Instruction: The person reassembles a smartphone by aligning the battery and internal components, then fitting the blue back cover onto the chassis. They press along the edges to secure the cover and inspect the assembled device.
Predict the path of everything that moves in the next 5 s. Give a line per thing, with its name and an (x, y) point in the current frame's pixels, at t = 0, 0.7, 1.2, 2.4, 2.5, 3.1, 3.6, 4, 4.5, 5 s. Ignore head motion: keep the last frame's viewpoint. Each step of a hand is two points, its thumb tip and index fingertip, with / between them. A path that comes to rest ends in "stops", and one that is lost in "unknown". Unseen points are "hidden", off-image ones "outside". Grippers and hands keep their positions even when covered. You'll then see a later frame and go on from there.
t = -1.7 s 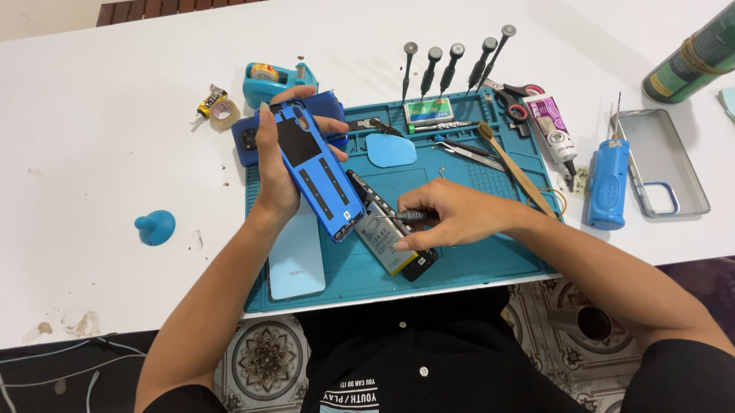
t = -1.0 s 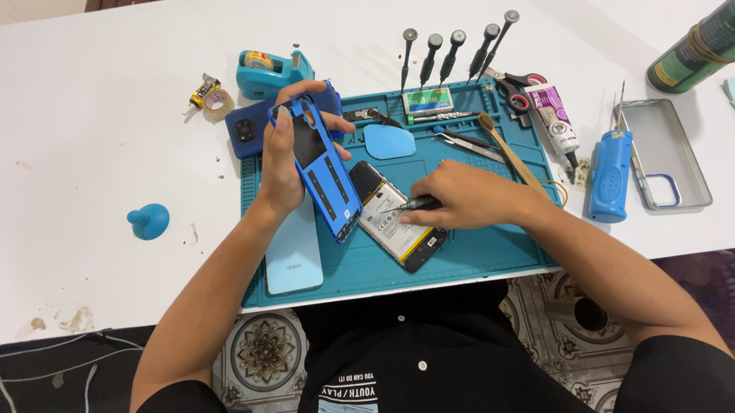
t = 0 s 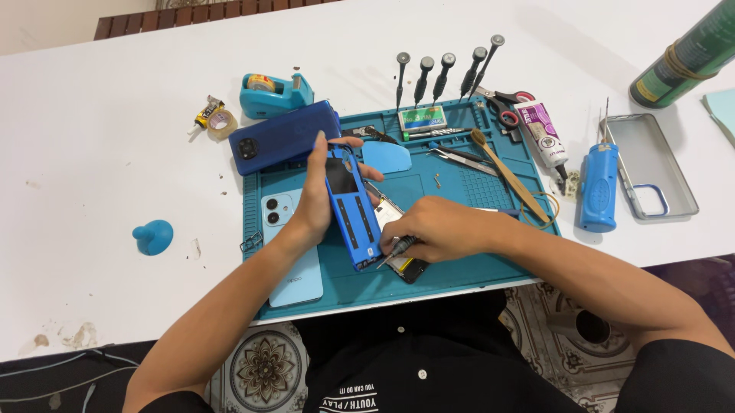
blue phone back cover: (353, 208) (390, 213) (387, 209) (385, 216) stops
ribbed metal precision screwdriver: (397, 249) (422, 178) (423, 174) (417, 181) stops
left hand: (317, 136)/(359, 146) (349, 159)/(375, 157) (347, 155)/(368, 150) (360, 164)/(379, 147) stops
right hand: (403, 258)/(386, 251) (396, 195)/(392, 194) (400, 186)/(398, 189) (398, 193)/(399, 197) stops

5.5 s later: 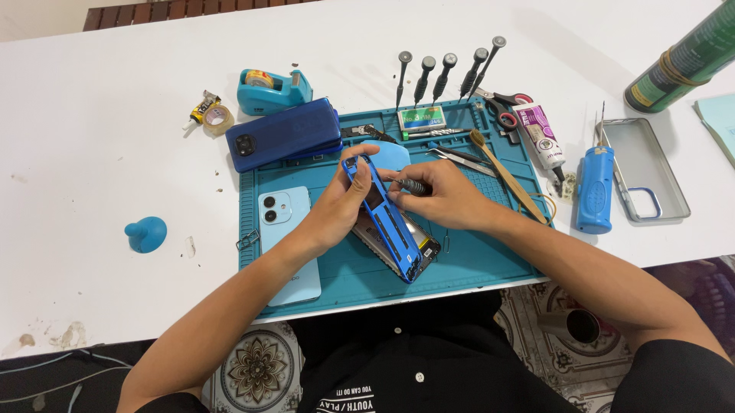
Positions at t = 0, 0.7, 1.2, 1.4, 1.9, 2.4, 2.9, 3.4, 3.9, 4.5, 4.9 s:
right hand: (395, 199)/(395, 202) (395, 198)/(393, 202) (396, 201)/(393, 202) (397, 198)/(392, 199) (395, 199)/(393, 204) (405, 217)/(397, 208) (402, 209)/(399, 208) (401, 205)/(398, 203) (396, 206)/(392, 206) (392, 202)/(395, 210) (395, 200)/(393, 205)

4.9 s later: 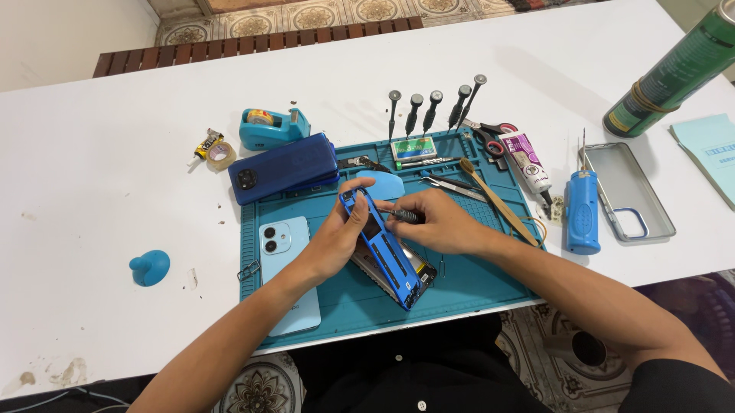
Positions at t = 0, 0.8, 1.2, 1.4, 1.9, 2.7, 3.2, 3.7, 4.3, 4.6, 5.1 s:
blue phone back cover: (381, 248) (381, 247) (381, 246) (382, 246) (382, 247) (381, 247) (380, 248) (381, 246) (334, 201) (332, 199) (316, 194)
phone chassis with screen and battery: (382, 259) (382, 259) (382, 259) (382, 259) (382, 259) (382, 259) (382, 259) (382, 259) (385, 252) (390, 248) (413, 230)
ribbed metal precision screwdriver: (404, 215) (409, 212) (407, 213) (407, 213) (407, 213) (408, 214) (408, 215) (408, 216) (400, 254) (403, 247) (429, 208)
left hand: (359, 196)/(375, 182) (361, 197)/(375, 182) (361, 198)/(375, 182) (361, 198)/(376, 181) (361, 197)/(375, 182) (361, 196)/(376, 182) (361, 195)/(376, 181) (361, 193)/(378, 181) (283, 144)/(313, 147) (280, 146)/(312, 146) (247, 144)/(297, 140)
right hand: (392, 226)/(390, 231) (395, 225)/(379, 210) (393, 226)/(384, 221) (392, 225)/(388, 226) (393, 225)/(390, 225) (392, 227)/(382, 220) (392, 226)/(391, 230) (395, 227)/(393, 232) (386, 296)/(411, 248) (399, 281)/(418, 242) (424, 236)/(426, 232)

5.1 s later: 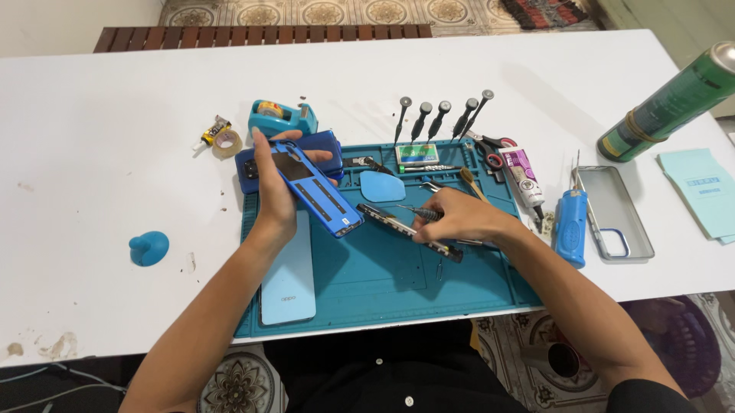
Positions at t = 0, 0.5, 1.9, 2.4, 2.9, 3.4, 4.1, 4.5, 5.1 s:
blue phone back cover: (316, 189) (328, 194) (338, 237) (339, 231) (347, 230) (347, 242) (354, 246) (345, 227) (349, 217)
phone chassis with screen and battery: (409, 232) (409, 205) (384, 201) (378, 195) (378, 195) (379, 192) (393, 186) (399, 180) (392, 190)
ribbed metal precision screwdriver: (425, 212) hidden hidden (423, 178) hidden hidden hidden hidden hidden
left hand: (253, 134)/(302, 134) (271, 134)/(322, 141) (314, 163)/(377, 181) (313, 157)/(370, 171) (321, 160)/(368, 171) (327, 170)/(369, 177) (330, 175)/(378, 176) (316, 155)/(359, 158) (324, 154)/(363, 176)
right hand: (418, 239)/(420, 235) (418, 197)/(392, 204) (392, 180)/(390, 216) (408, 182)/(419, 183) (394, 207)/(395, 165) (368, 244)/(386, 171) (391, 209)/(392, 167) (408, 186)/(403, 156) (404, 189)/(391, 170)

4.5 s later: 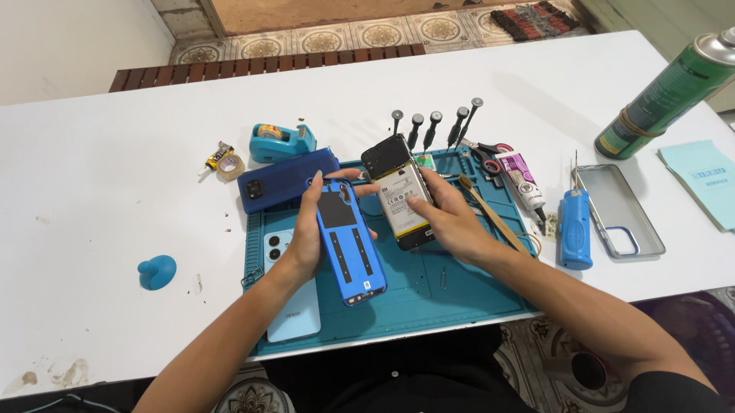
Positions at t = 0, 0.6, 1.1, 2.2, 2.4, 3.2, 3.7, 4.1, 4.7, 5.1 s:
blue phone back cover: (349, 242) (353, 233) (360, 236) (347, 232) (351, 227) (366, 202) (386, 211) (384, 218) (388, 232) (390, 229)
phone chassis with screen and battery: (401, 193) (394, 203) (387, 216) (351, 228) (350, 219) (365, 206) (384, 222) (383, 222) (387, 235) (389, 233)
left hand: (317, 174)/(360, 174) (325, 172)/(366, 192) (338, 188)/(347, 185) (323, 187)/(351, 180) (318, 184)/(349, 166) (333, 185)/(334, 181) (360, 206)/(365, 196) (357, 207)/(361, 200) (374, 236)/(370, 216) (378, 227)/(372, 217)
right hand: (410, 198)/(403, 170) (405, 202)/(392, 185) (400, 223)/(385, 187) (381, 259)/(375, 199) (389, 225)/(379, 250) (402, 229)/(400, 215) (405, 221)/(405, 211) (401, 239)/(390, 217) (401, 257)/(389, 220) (408, 248)/(396, 221)

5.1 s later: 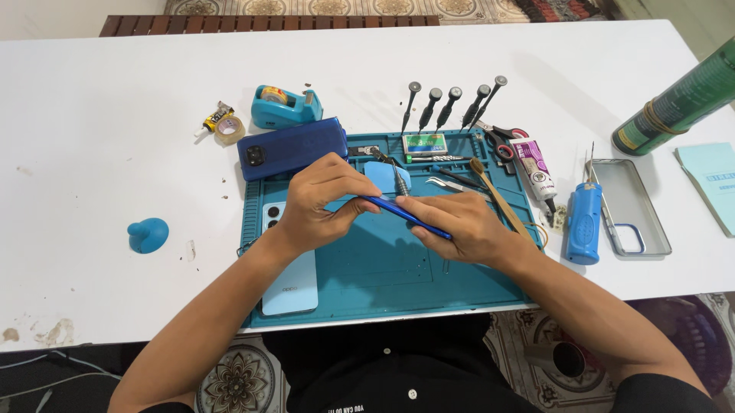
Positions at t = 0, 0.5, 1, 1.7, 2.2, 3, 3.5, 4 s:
blue phone back cover: (393, 209) (391, 205) (397, 190) (402, 149) (384, 143) (381, 176) (387, 174) (394, 186)
phone chassis with screen and battery: (392, 212) (390, 208) (396, 194) (401, 155) (384, 148) (381, 179) (387, 178) (394, 188)
left hand: (380, 205)/(376, 195) (387, 216)/(342, 125) (385, 191)/(358, 171) (342, 154)/(358, 126) (328, 150)/(342, 135) (357, 181)/(346, 166) (368, 190)/(358, 173) (380, 199)/(376, 185)
right hand: (409, 229)/(399, 200) (414, 240)/(409, 202) (420, 217)/(409, 184) (432, 165)/(429, 157) (419, 173)/(408, 165) (424, 181)/(412, 166) (427, 183)/(419, 168) (429, 179)/(418, 162)

